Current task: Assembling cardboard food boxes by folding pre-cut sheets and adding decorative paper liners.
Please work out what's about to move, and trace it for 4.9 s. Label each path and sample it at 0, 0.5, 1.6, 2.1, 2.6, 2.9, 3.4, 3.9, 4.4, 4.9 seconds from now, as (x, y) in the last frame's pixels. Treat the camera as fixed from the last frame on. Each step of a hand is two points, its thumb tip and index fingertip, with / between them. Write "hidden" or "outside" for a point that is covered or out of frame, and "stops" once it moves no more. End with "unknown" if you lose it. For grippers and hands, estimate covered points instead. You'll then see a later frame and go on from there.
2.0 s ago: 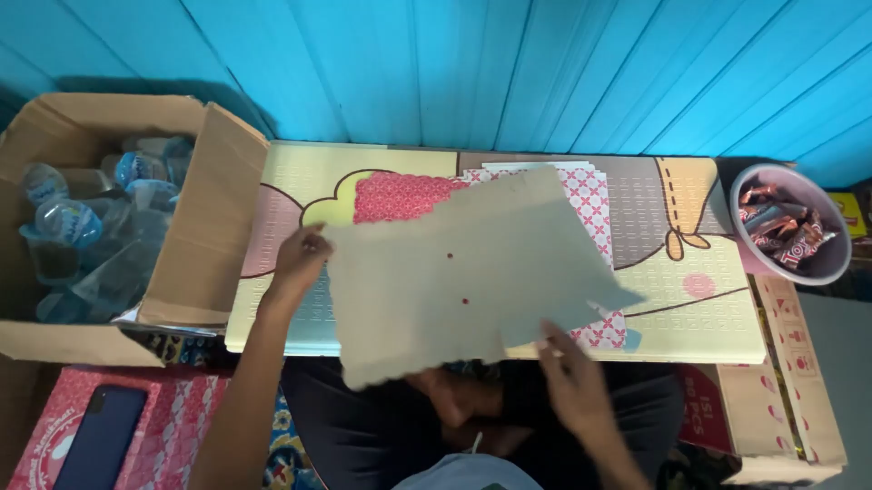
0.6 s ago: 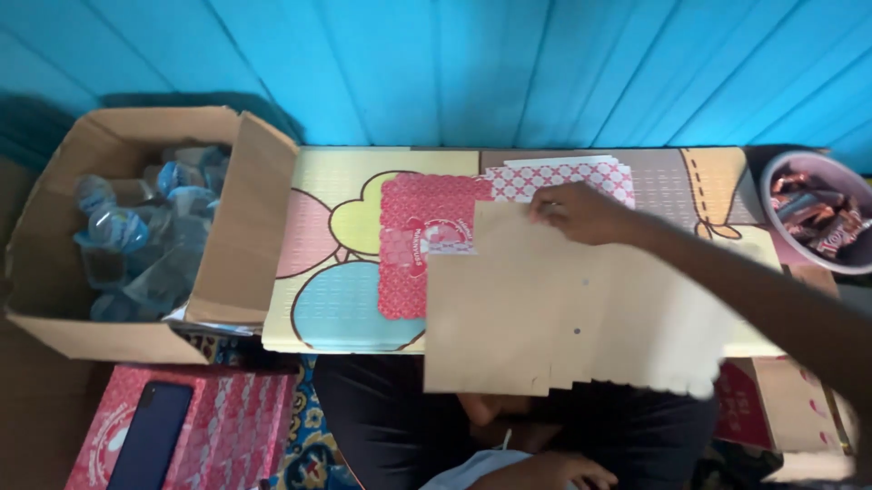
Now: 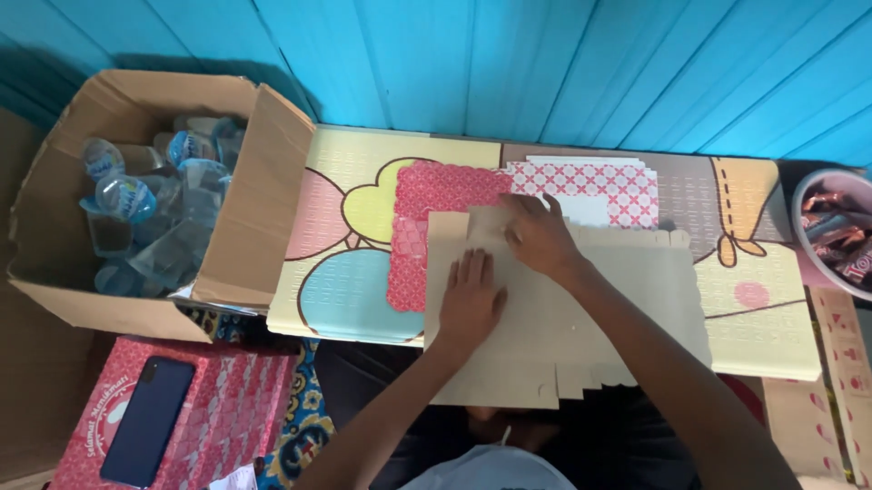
dark blue smartphone: (147, 421) (147, 421) (147, 421) (147, 421) (147, 421) (147, 421) (147, 421) (143, 414) (146, 415) (185, 439)
left hand: (504, 292)/(491, 260) (504, 291)/(486, 264) (502, 292)/(501, 263) (502, 296)/(505, 265) (519, 297)/(522, 265) (525, 297)/(530, 263) (506, 312)/(521, 278) (185, 400)/(113, 381) (185, 408)/(115, 394) (164, 485)/(196, 399)
right hand: (510, 232)/(499, 200) (499, 266)/(494, 261) (515, 257)/(504, 257) (522, 254)/(511, 252) (541, 254)/(531, 255) (547, 251)/(538, 253) (551, 266)/(539, 254) (541, 268)/(531, 246) (539, 263)/(531, 243) (539, 261)/(534, 242)

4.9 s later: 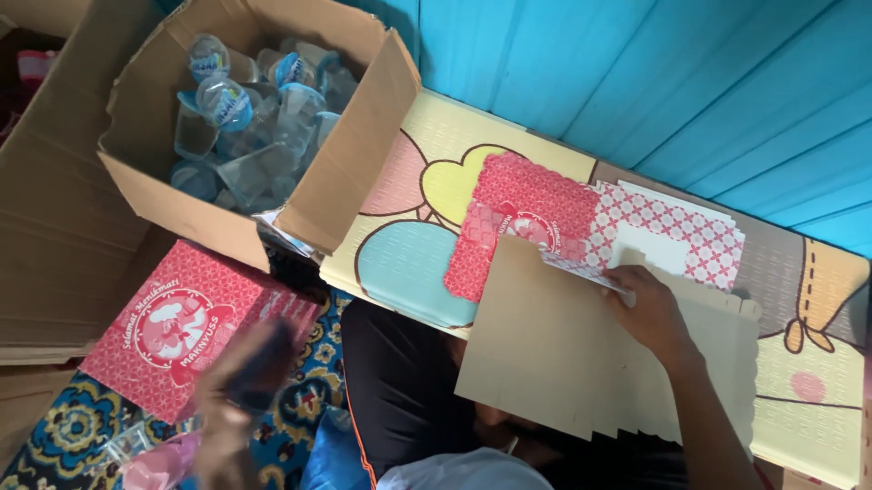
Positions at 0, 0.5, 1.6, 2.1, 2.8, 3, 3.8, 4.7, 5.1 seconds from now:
dark blue smartphone: (259, 367) (555, 477) (567, 472) (472, 406) (217, 319) (222, 319) stops
left hand: (242, 407)/(276, 331) (520, 476)/(594, 487) outside/(603, 441) (445, 443)/(485, 349) (251, 308)/(209, 283) (258, 295)/(212, 283) (539, 336)/(538, 298) (551, 315)/(549, 278) (549, 315)/(553, 288)
right hand: (609, 296)/(608, 276) (610, 296)/(609, 276) (607, 296)/(608, 274) (605, 297)/(605, 276) (603, 301)/(600, 274) (594, 300)/(590, 276) (564, 278)/(556, 258) (560, 278)/(554, 268) (574, 292)/(565, 277)

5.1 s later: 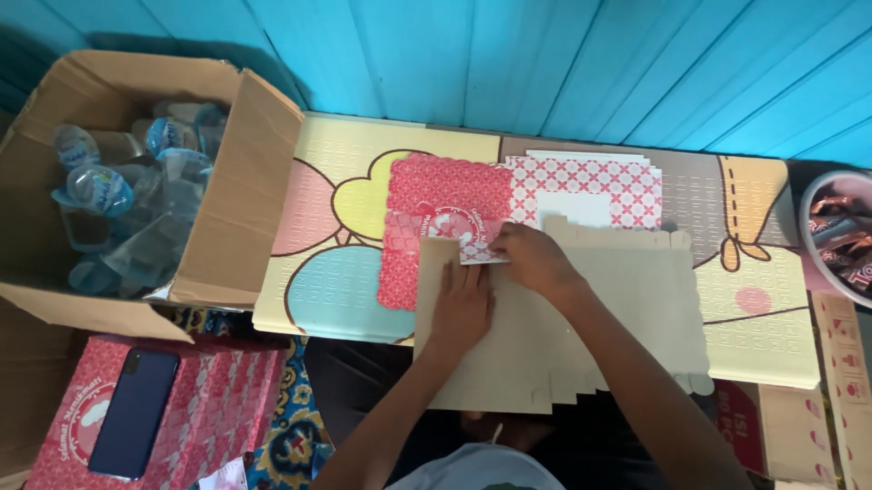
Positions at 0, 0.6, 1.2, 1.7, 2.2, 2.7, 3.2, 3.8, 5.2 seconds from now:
pre-cut cardboard box sheet, plain on one side and pink-patterned on the other: (556, 316) (558, 318) (560, 319) (557, 319) (559, 315) (556, 315) (589, 259) (529, 274) (529, 297)
left hand: (490, 296)/(489, 267) (510, 298)/(499, 266) (522, 293)/(515, 267) (533, 299)/(520, 268) (534, 305)/(520, 268) (546, 375)/(541, 341) (524, 446)/(528, 416) (437, 404)/(425, 370) (590, 432)/(581, 421)
right hand: (507, 266)/(496, 253) (521, 264)/(511, 257) (537, 264)/(527, 256) (544, 267)/(534, 256) (529, 276)/(534, 254) (521, 247)/(512, 242) (694, 204)/(669, 181) (642, 329)/(639, 309) (630, 323)/(616, 338)

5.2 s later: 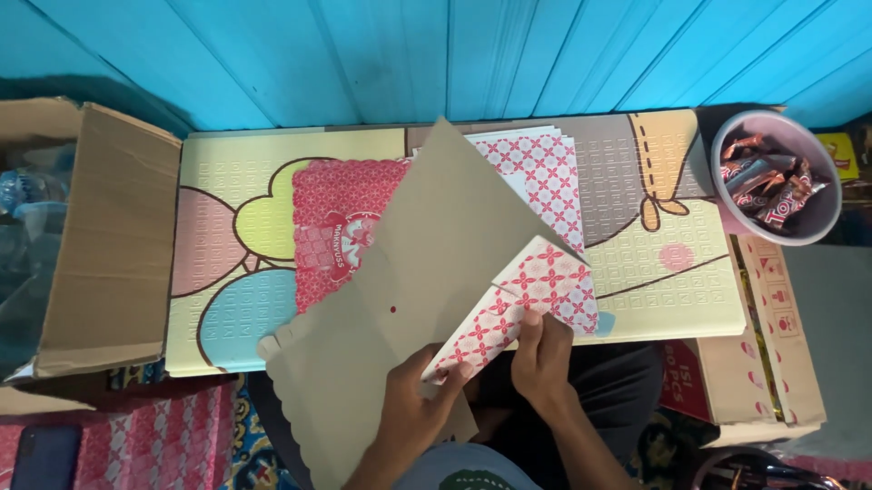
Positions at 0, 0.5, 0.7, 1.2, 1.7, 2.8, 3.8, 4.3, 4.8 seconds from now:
pre-cut cardboard box sheet, plain on one side and pink-patterned on the other: (422, 299) (423, 303) (424, 307) (424, 307) (416, 314) (404, 319) (406, 329) (404, 326) (429, 294)
left hand: (488, 432)/(482, 420) (476, 369)/(474, 364) (477, 369)/(478, 356) (476, 368)/(481, 356) (478, 368)/(478, 357) (460, 353)/(462, 348) (459, 350)/(460, 336) (438, 355)/(439, 336) (299, 410)/(293, 390)
right hand: (528, 308)/(521, 323) (521, 319)/(519, 343) (516, 317)/(513, 342) (503, 323)/(514, 348) (499, 331)/(514, 357) (471, 344)/(486, 363) (460, 367)/(469, 377) (482, 326)/(487, 376) (545, 302)/(513, 289)

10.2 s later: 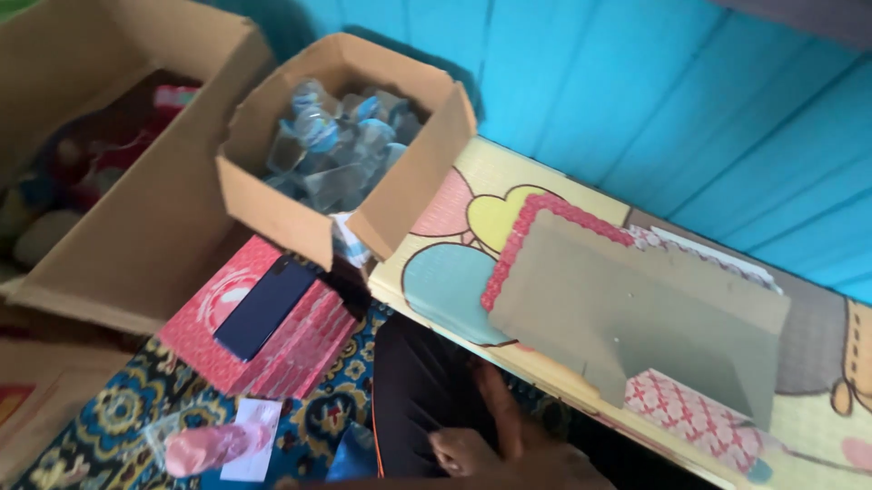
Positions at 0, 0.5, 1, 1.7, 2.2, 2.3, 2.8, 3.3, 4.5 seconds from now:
pre-cut cardboard box sheet, plain on one side and pink-patterned on the other: (629, 317) (629, 317) (629, 317) (629, 317) (668, 324) (676, 316) (674, 307) (679, 300) (664, 298)

